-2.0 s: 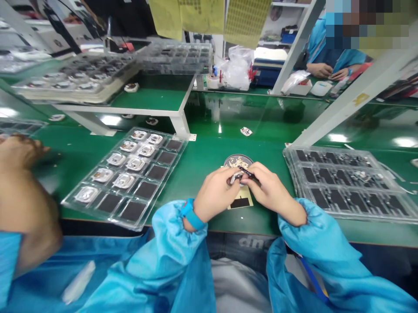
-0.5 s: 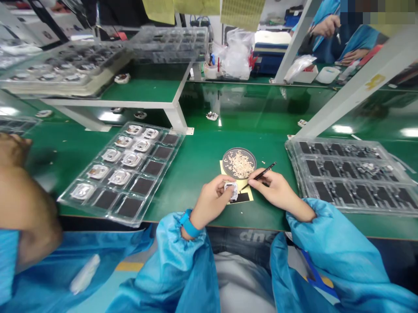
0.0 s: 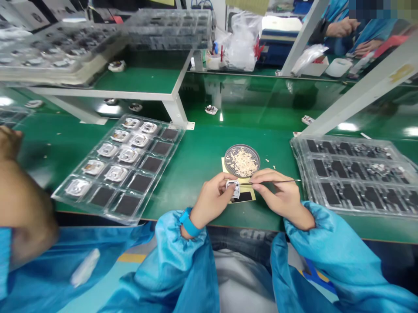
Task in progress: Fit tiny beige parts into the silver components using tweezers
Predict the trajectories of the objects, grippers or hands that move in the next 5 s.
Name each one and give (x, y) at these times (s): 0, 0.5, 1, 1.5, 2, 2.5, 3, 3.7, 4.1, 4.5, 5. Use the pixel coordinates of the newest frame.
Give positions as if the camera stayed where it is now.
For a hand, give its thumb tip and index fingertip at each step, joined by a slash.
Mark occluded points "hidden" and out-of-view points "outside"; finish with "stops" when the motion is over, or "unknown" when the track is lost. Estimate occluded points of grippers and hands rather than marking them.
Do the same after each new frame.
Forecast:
black tweezers: (271, 182) (269, 183) (270, 181) (280, 188) (373, 138) (376, 142) (261, 185) (258, 182) stops
small black display module: hidden hidden hidden hidden hidden (351, 147) (238, 184) stops
left hand: (236, 186)/(236, 182) (236, 185)/(236, 181) (235, 183)/(238, 178) (235, 182)/(236, 178) (239, 188)/(232, 177) (231, 182)/(236, 183) (233, 192)/(236, 173) (237, 195)/(237, 174) (237, 192)/(239, 175) (238, 192)/(238, 175) (238, 197)/(237, 177)
right hand: (254, 186)/(253, 183) (252, 187)/(250, 184) (253, 186)/(252, 185) (274, 195)/(269, 196) (360, 148)/(367, 146) (351, 148)/(354, 146) (242, 190)/(245, 196) (241, 186)/(244, 193) (240, 187)/(244, 193) (240, 186)/(246, 192) (240, 189)/(244, 182)

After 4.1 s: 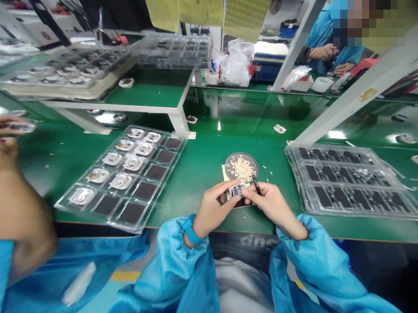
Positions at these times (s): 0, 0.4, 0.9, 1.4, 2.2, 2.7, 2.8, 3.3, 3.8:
black tweezers: (257, 186) (256, 186) (257, 187) (256, 188) (252, 193) (252, 180) (259, 165) (282, 175) (282, 180)
silver component housing: (237, 190) (237, 189) (238, 189) (242, 191) (235, 193) (234, 181) (233, 180) (230, 137) (219, 124)
small black display module: (237, 190) (237, 190) (238, 191) (241, 195) (234, 195) (233, 183) (234, 183) (233, 138) hidden
left hand: (239, 197)/(239, 181) (239, 196)/(239, 181) (240, 201)/(238, 182) (242, 199)/(243, 186) (234, 198)/(240, 190) (233, 187)/(238, 180) (232, 184)/(235, 177) (231, 139)/(231, 136) (269, 133)/(259, 126)
right hand: (241, 191)/(245, 198) (241, 191)/(247, 197) (242, 193)/(245, 187) (239, 196)/(241, 195) (242, 199)/(240, 193) (241, 184)/(242, 182) (246, 170)/(248, 173) (273, 177)/(268, 179) (271, 181)/(269, 183)

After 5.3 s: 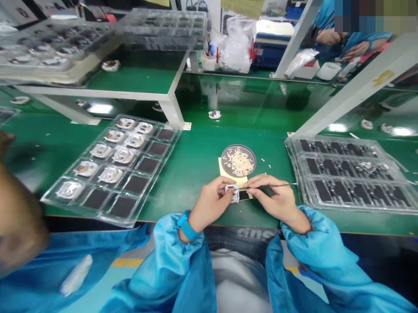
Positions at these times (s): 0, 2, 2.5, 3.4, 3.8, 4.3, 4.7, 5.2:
black tweezers: (266, 186) hidden (398, 155) (257, 191) (259, 189) (257, 186) (254, 185) (253, 187)
small black display module: hidden hidden (382, 158) (238, 195) (238, 195) (236, 194) (237, 191) (235, 190)
left hand: (235, 190)/(235, 185) (236, 192)/(228, 174) (240, 193)/(233, 189) (234, 202)/(239, 184) (235, 203)/(239, 184) (237, 199)/(240, 183) (239, 199)/(238, 182) (234, 194)/(236, 183)
right hand: (250, 192)/(252, 189) (377, 155)/(384, 156) (374, 159)/(375, 153) (242, 199)/(244, 206) (244, 197)/(246, 204) (242, 195)/(246, 201) (238, 192)/(243, 184) (236, 192)/(241, 183)

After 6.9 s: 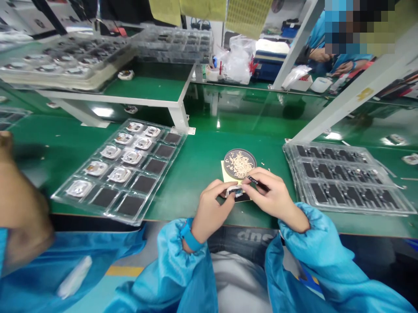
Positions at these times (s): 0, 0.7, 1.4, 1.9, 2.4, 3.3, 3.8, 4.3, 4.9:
black tweezers: (258, 183) (249, 175) (274, 169) (283, 176) (269, 181) (284, 177) (279, 191) (273, 191) (274, 189)
silver component housing: (235, 190) (235, 173) (216, 112) stops
silver component housing: (152, 131) (152, 131) (152, 131) (154, 132) (156, 132) (240, 192) stops
small black display module: (235, 191) (234, 173) hidden hidden hidden hidden hidden hidden hidden
left hand: (234, 193)/(239, 184) (236, 174)/(243, 166) (230, 175)/(222, 156) unknown
right hand: (244, 187)/(243, 185) (246, 178)/(244, 174) (267, 174)/(265, 176) (274, 179)/(269, 179) (258, 187)/(257, 186) (267, 183)/(266, 182) (262, 193)/(262, 190) (258, 192)/(256, 189) (258, 193)/(257, 190)

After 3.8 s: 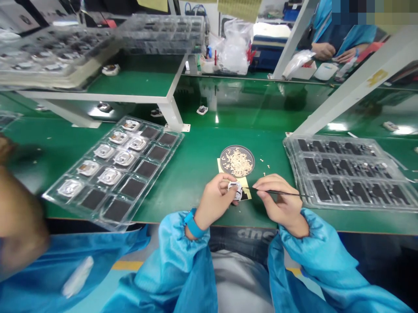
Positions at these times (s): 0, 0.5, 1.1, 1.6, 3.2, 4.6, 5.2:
black tweezers: (278, 191) (271, 191) (273, 189) (276, 199) hidden (263, 181) (263, 181)
left hand: (240, 187)/(234, 182) (241, 187)/(237, 183) (242, 184)/(238, 181) (237, 184)/(237, 183) (244, 191)/(238, 187) (240, 195)/(241, 177) (242, 196)/(240, 177)
right hand: (259, 193)/(259, 190) (255, 192)/(253, 189) (255, 193)/(254, 190) (267, 210)/(267, 209) unknown

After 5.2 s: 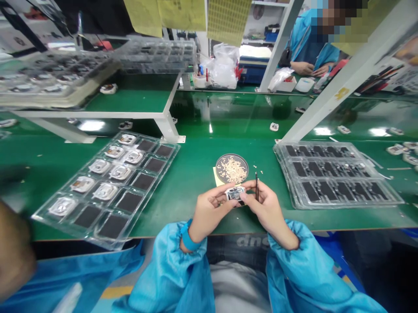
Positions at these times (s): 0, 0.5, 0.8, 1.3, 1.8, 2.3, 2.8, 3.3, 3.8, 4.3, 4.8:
black tweezers: (257, 186) (254, 186) (248, 190) (251, 187) (255, 185) (246, 190) (242, 191) (252, 171) (277, 183) (272, 183) (262, 182)
silver component housing: (235, 193) (235, 193) (234, 193) (236, 191) (235, 191) (232, 190) (231, 190) (228, 187) (230, 134) (222, 125) (222, 125)
silver component housing: (274, 127) (274, 127) (274, 127) (274, 127) (274, 127) (274, 127) (274, 127) (274, 127) (274, 127) (261, 124) (234, 191)
left hand: (238, 203)/(235, 184) (238, 201)/(235, 185) (236, 198)/(236, 188) (235, 195)/(236, 191) (233, 195)/(235, 187) (232, 194)/(236, 187) (232, 195)/(236, 187) (226, 185)/(228, 178) (231, 133)/(229, 131) (259, 132)/(253, 127) (235, 189)/(234, 177)
right hand: (241, 195)/(241, 188) (237, 193)/(240, 188) (234, 195)/(235, 191) (234, 192)/(239, 194) (239, 190)/(240, 183) (240, 195)/(238, 190) (238, 195)/(235, 192) (246, 172)/(246, 171) (268, 187)/(264, 188) (264, 184)/(261, 189) (251, 191)/(251, 188)

